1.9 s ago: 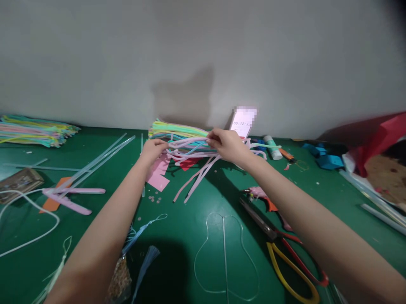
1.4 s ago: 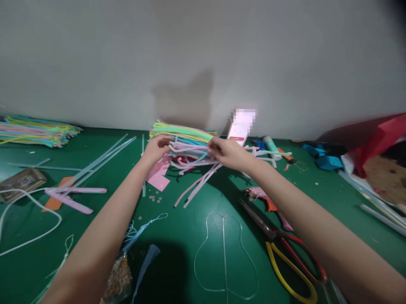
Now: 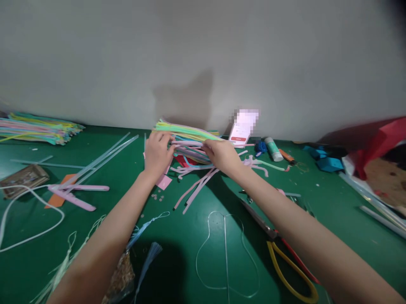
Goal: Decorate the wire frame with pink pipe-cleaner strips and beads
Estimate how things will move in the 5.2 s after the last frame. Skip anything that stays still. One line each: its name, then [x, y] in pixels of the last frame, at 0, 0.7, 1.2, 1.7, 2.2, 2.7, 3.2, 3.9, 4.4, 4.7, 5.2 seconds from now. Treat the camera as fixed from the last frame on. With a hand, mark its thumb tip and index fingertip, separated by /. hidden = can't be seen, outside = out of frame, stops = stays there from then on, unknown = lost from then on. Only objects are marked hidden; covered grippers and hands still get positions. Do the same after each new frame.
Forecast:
bunch of pink pipe cleaners: [199, 147] [200, 147] [200, 145] [203, 152] [205, 156] [207, 157] [208, 154] [213, 146] [212, 134] [209, 151] [191, 153]
left hand: [174, 145]/[176, 143] [170, 142]/[169, 146] [178, 148]/[179, 150] [184, 144]/[183, 148] [173, 139]/[175, 146] [180, 135]/[180, 143] [185, 147]/[187, 148] [173, 152]/[172, 142] [206, 163]/[211, 154] [208, 144]/[209, 149] [185, 139]/[189, 146]
right hand: [204, 146]/[204, 150] [209, 145]/[207, 148] [208, 145]/[206, 150] [190, 147]/[189, 136] [192, 145]/[187, 147] [190, 146]/[189, 151] [192, 138]/[191, 148] [197, 131]/[194, 137] [202, 109]/[195, 118] [188, 138]/[187, 130] [215, 166]/[207, 163]

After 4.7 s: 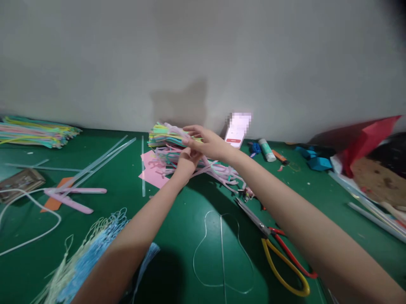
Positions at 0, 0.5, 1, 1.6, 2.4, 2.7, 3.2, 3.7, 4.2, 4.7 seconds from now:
bunch of pink pipe cleaners: [204, 153] [188, 155] [120, 128] [189, 193] [192, 184] [192, 183] [180, 182] [176, 198] [179, 196] [188, 198]
left hand: [203, 147]/[205, 151] [182, 142]/[185, 148] [116, 117]/[125, 122] [199, 197]/[196, 189] [201, 177]/[195, 171] [195, 174]/[196, 177] [164, 173]/[170, 176] [153, 217]/[159, 215] [174, 218]/[171, 199] [174, 206]/[177, 201]
right hand: [184, 141]/[183, 133] [211, 167]/[204, 165] [222, 165]/[217, 165] [217, 166]/[216, 165] [211, 164]/[204, 167] [212, 163]/[207, 163] [217, 163]/[209, 162] [219, 163]/[210, 162] [211, 170]/[206, 165] [205, 195]/[197, 187]

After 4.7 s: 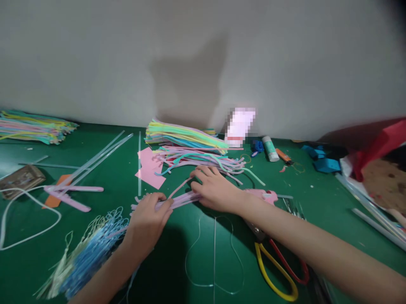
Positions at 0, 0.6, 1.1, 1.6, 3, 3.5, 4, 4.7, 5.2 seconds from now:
left hand: [169, 208]/[172, 202] [164, 213]/[174, 205] [164, 213]/[171, 208] [166, 209]/[172, 207] [191, 164]/[189, 164] [181, 165]/[184, 165] [149, 176]/[153, 183] [159, 174]/[156, 181] [143, 181]/[142, 185]
right hand: [200, 197]/[193, 188] [191, 193]/[190, 195] [186, 200]/[183, 198] [185, 197]/[184, 197] [208, 162]/[204, 158] [211, 162]/[205, 158] [213, 159]/[206, 161] [208, 166]/[205, 166] [214, 158]/[212, 159]

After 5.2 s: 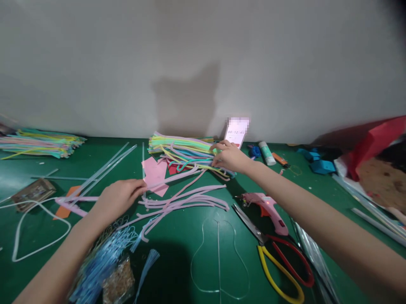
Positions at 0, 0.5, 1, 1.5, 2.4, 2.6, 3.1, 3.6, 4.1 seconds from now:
bunch of pink pipe cleaners: [184, 200] [182, 200] [184, 200] [182, 203] [181, 198] [185, 194] [211, 224] [210, 241] [227, 249]
left hand: [149, 188]/[147, 193] [158, 197]/[157, 203] [163, 195]/[160, 201] [169, 172]/[169, 177] [185, 183]/[186, 176] [181, 177]/[182, 171] [181, 185]/[193, 196] [212, 261]/[206, 279] [215, 299]/outside
right hand: [214, 165]/[212, 166] [210, 150]/[197, 144] [212, 193]/[202, 197] [190, 211]/[190, 197] [183, 207]/[179, 197] [184, 201]/[184, 194] [203, 189]/[203, 199] [215, 193]/[214, 203] [247, 167]/[262, 178]

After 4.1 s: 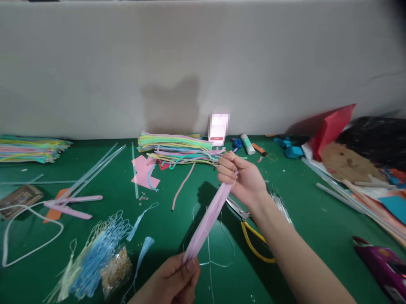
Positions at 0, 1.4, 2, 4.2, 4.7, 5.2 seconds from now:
bunch of pink pipe cleaners: [208, 220] [191, 213] [190, 214] [221, 265] [229, 260] [256, 239]
left hand: [199, 258]/[193, 280] [196, 231]/[194, 254] [197, 227]/[194, 251] unknown
right hand: [224, 153]/[234, 160] [208, 200]/[207, 202] [225, 219]/[221, 216] [262, 179]/[276, 211] [288, 173]/[303, 210] [295, 162]/[314, 204]

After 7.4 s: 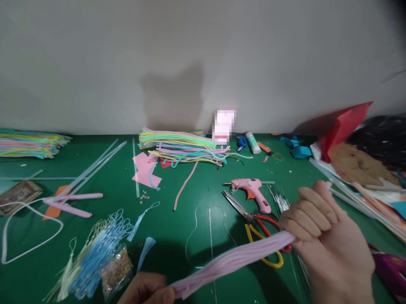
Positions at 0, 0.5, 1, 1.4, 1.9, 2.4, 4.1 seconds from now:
bunch of pink pipe cleaners: [247, 254] [244, 253] [231, 259] [211, 251] [205, 250] [205, 248] [144, 211]
right hand: [317, 182]/[333, 218] [307, 180]/[321, 215] [268, 184]/[278, 221] [224, 217]/[221, 225] [220, 240]/[221, 229] [215, 220]/[212, 239] [223, 217]/[228, 221]

